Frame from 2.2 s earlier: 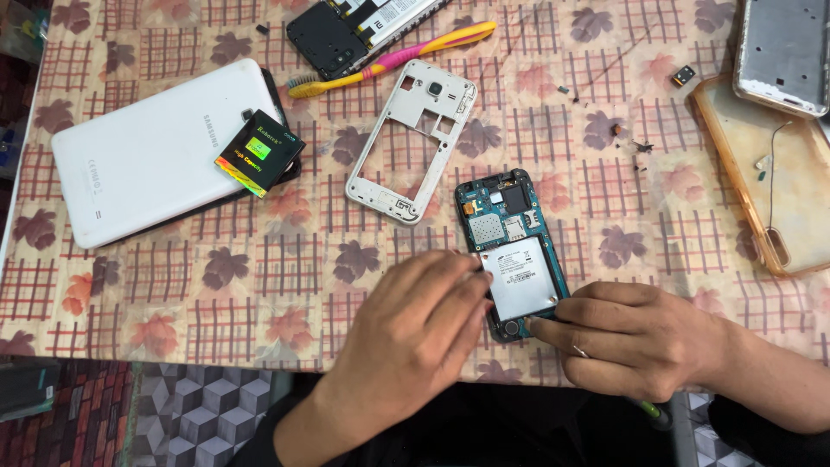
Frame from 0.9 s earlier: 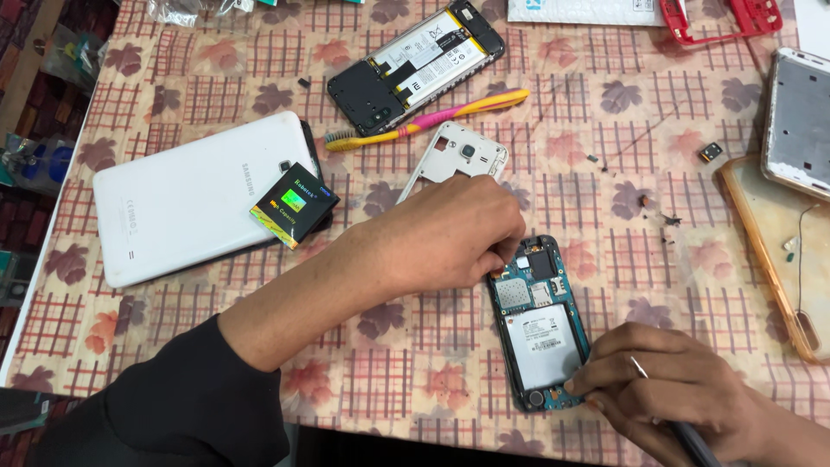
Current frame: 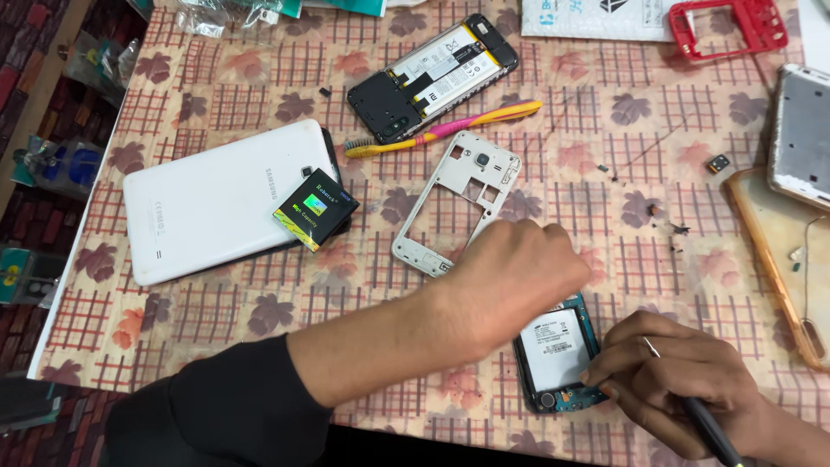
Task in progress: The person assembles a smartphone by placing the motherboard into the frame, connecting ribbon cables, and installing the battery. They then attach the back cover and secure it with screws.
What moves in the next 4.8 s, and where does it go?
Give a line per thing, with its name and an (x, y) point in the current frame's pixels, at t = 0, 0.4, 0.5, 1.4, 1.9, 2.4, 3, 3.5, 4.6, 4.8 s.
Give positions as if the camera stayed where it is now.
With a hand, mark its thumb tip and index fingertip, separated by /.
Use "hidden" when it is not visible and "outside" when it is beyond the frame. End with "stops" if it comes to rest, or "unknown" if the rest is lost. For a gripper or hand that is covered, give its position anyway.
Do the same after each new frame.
green and black screwdriver: (711, 431) (716, 430) (715, 428) (718, 420) (674, 359) (630, 387) (607, 387) (603, 393) (590, 388) (589, 387)
left hand: (520, 286)/(533, 277) (504, 272)/(506, 269) (504, 273)/(505, 269) (509, 272)/(513, 264) (504, 268)/(510, 267) (507, 268)/(504, 268) (498, 272)/(494, 272) (514, 303)/(513, 259) (514, 291)/(522, 252) (518, 289)/(529, 266)
right hand: (609, 389)/(660, 407) (614, 389)/(671, 410) (613, 388)/(670, 408) (617, 368)/(669, 388) (583, 305)/(608, 309) (551, 337)/(583, 325) (551, 336)/(578, 324) (555, 332)/(573, 326) (563, 347)/(571, 333) (557, 337)/(570, 326)

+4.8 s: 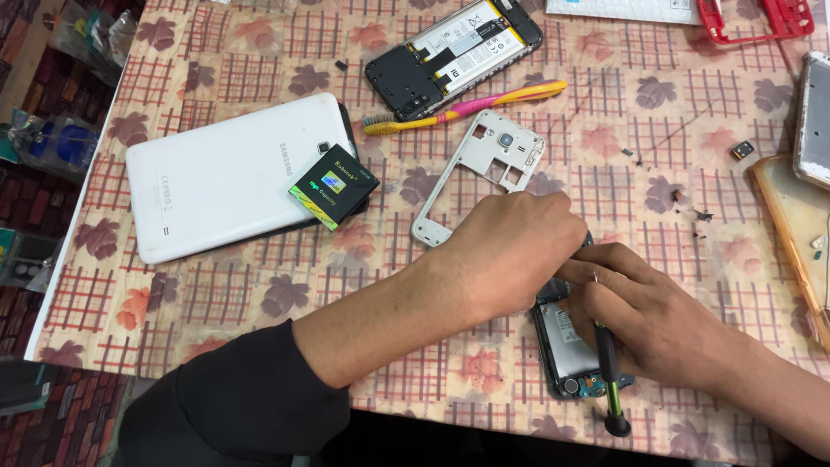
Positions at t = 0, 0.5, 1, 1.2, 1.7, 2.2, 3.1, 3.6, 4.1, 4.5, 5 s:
opened smartphone with blue motherboard: (562, 318) (564, 317) (573, 317) (576, 321) (582, 322) (594, 339) (589, 338) (589, 336) (586, 323) (584, 326) (588, 330)
green and black screwdriver: (608, 368) (618, 367) (640, 357) (638, 358) (634, 342) (673, 334) (655, 345) (635, 355) (643, 345) stops
left hand: (536, 270)/(549, 246) (528, 258)/(521, 248) (518, 267)/(531, 262) (520, 273)/(534, 268) (533, 265)/(539, 257) (566, 271)/(583, 263) (551, 280)/(559, 272) (543, 278)/(552, 264) (541, 279)/(537, 273) (536, 289)/(527, 283) (549, 298)/(538, 295)
right hand: (575, 319)/(591, 307) (568, 312)/(602, 306) (585, 300)/(628, 298) (583, 300)/(627, 298) (580, 308)/(624, 283) (599, 326)/(652, 278) (593, 324)/(657, 297) (585, 328)/(638, 299) stops

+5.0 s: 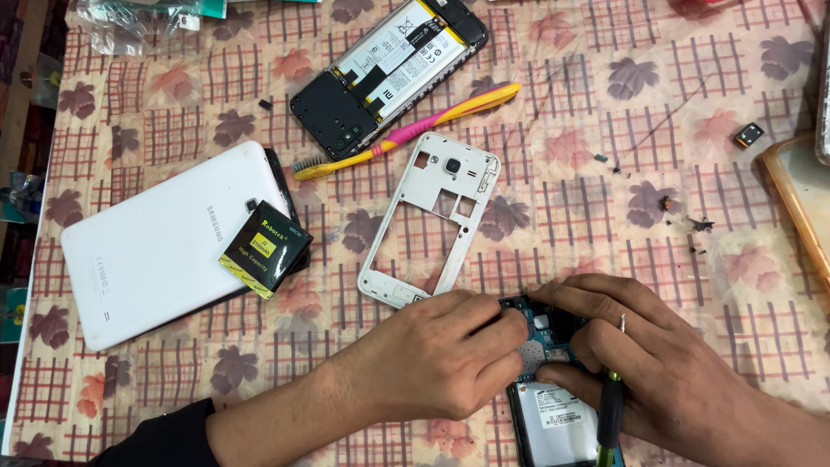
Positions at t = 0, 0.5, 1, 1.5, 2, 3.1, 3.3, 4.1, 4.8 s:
white phone midframe cover: (429, 221) (429, 221) (429, 221) (429, 221) (429, 221) (432, 189) (385, 169) (405, 228) (405, 228)
green and black screwdriver: (610, 419) (608, 422) (611, 421) (606, 418) (630, 423) (802, 331) (783, 379) (614, 437) (618, 427)
left hand: (501, 357)/(485, 357) (494, 351)/(487, 342) (502, 345)/(493, 336) (495, 351)/(491, 341) (478, 301)/(474, 293) (390, 215)/(388, 167) (358, 188)/(349, 136) (491, 349)/(507, 336) (492, 348)/(498, 338)
right hand: (547, 384)/(593, 358) (546, 386)/(588, 360) (548, 382)/(584, 358) (547, 381)/(584, 357) (561, 383)/(615, 364) (725, 286)/(699, 309) (667, 336)/(672, 337) (554, 404)/(601, 366) (552, 401)/(606, 364)

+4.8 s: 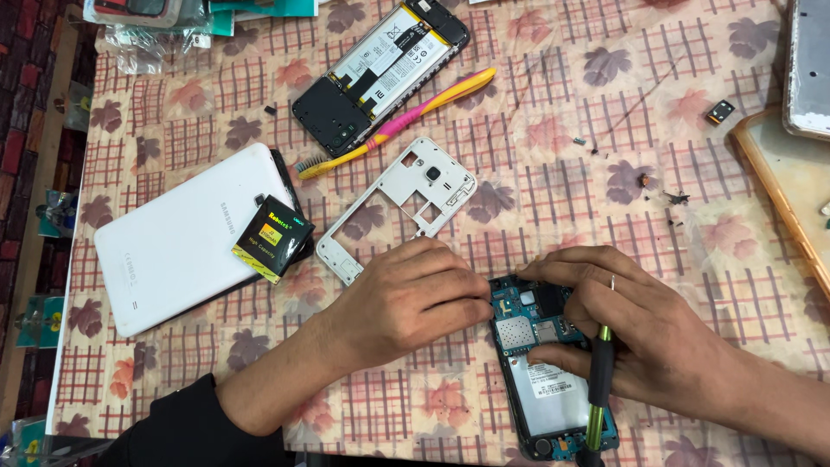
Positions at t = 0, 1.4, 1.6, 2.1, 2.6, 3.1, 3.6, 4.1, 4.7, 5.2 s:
opened smartphone with blue motherboard: (545, 366) (541, 373) (541, 373) (544, 376) (545, 377) (549, 387) (543, 388) (542, 389) (541, 388) (545, 395)
green and black screwdriver: (599, 389) (595, 404) (595, 406) (597, 410) (592, 411) (589, 412) stops
left hand: (476, 320)/(481, 309) (476, 318)/(494, 303) (475, 323)/(492, 308) (485, 312)/(485, 302) (493, 320)/(495, 286) (510, 346)/(518, 310) (525, 293)/(534, 280) (533, 307)/(540, 292) (503, 303)/(517, 283) (525, 314)/(534, 292)
right hand: (536, 369)/(586, 329) (534, 382)/(591, 348) (534, 382)/(591, 347) (535, 386)/(591, 351) (534, 389)/(586, 352) (537, 379)/(554, 336) (532, 391)/(581, 360) (532, 387)/(573, 354) (533, 392)/(584, 361) (534, 389)/(577, 357)

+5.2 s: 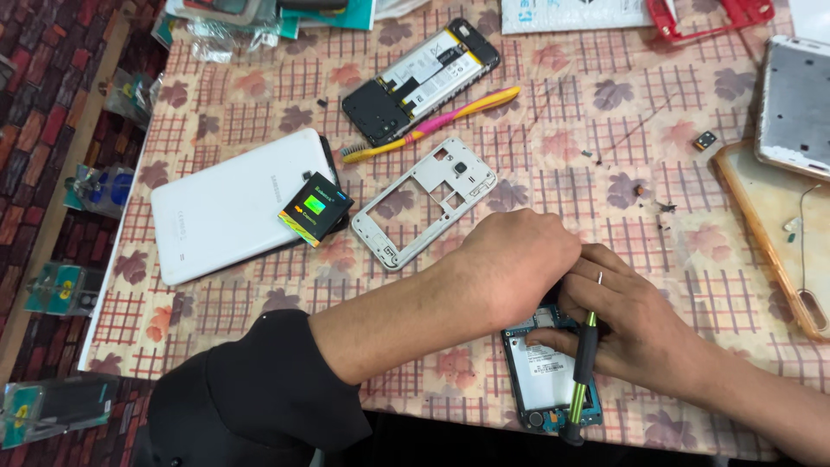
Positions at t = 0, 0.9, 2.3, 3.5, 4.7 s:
white phone midframe cover: (424, 204) (435, 203) (542, 302) (553, 350) (550, 349)
green and black screwdriver: (582, 371) (715, 296) (675, 332) (653, 358) (644, 338)
left hand: (532, 285)/(542, 268) (450, 188)/(433, 146) (516, 222)/(516, 223) (536, 268)/(525, 251) (492, 385)/(552, 261)
right hand: (537, 347)/(577, 319) (639, 227)/(609, 259) (586, 282)/(632, 281) (595, 338)/(635, 319) (587, 298)/(626, 296)

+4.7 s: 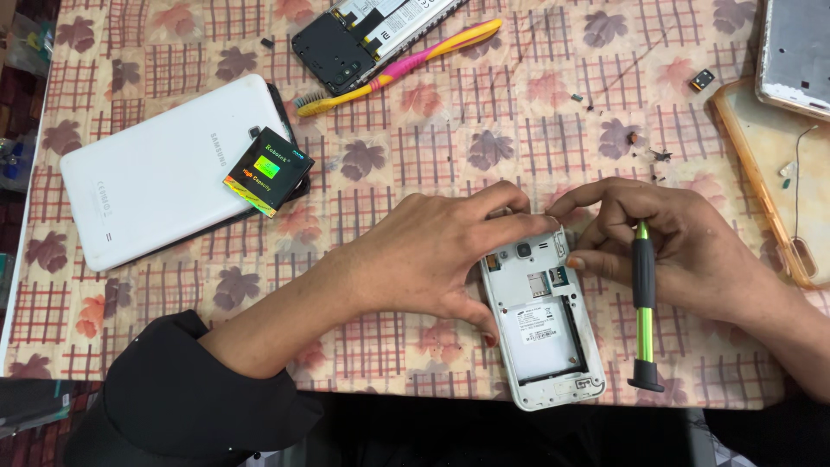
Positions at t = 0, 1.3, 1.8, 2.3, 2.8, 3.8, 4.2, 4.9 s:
opened smartphone with blue motherboard: (541, 320) (539, 317) (547, 325) (548, 328) (566, 348) (549, 310) (551, 307) (544, 253)
white phone midframe cover: (541, 315) (539, 314) (547, 321) (548, 322) (566, 342) (550, 301) (551, 300) (545, 248)
green and black screwdriver: (645, 302) (605, 323) (601, 332) hidden hidden (777, 319) (772, 313) (723, 297)
left hand: (486, 363)/(544, 226) (483, 312)/(510, 251) (532, 312)/(508, 231) (531, 317)/(503, 239) (539, 301)/(502, 273) (555, 276)/(540, 264) (548, 251)/(546, 267) (536, 246)/(537, 242)
right hand: (583, 263)/(625, 259) (559, 291)/(604, 278) (551, 338)/(598, 273) (572, 398)/(561, 356) (595, 425)/(563, 397) (600, 248)/(675, 256) (595, 241)/(671, 245) (585, 231)/(651, 241)

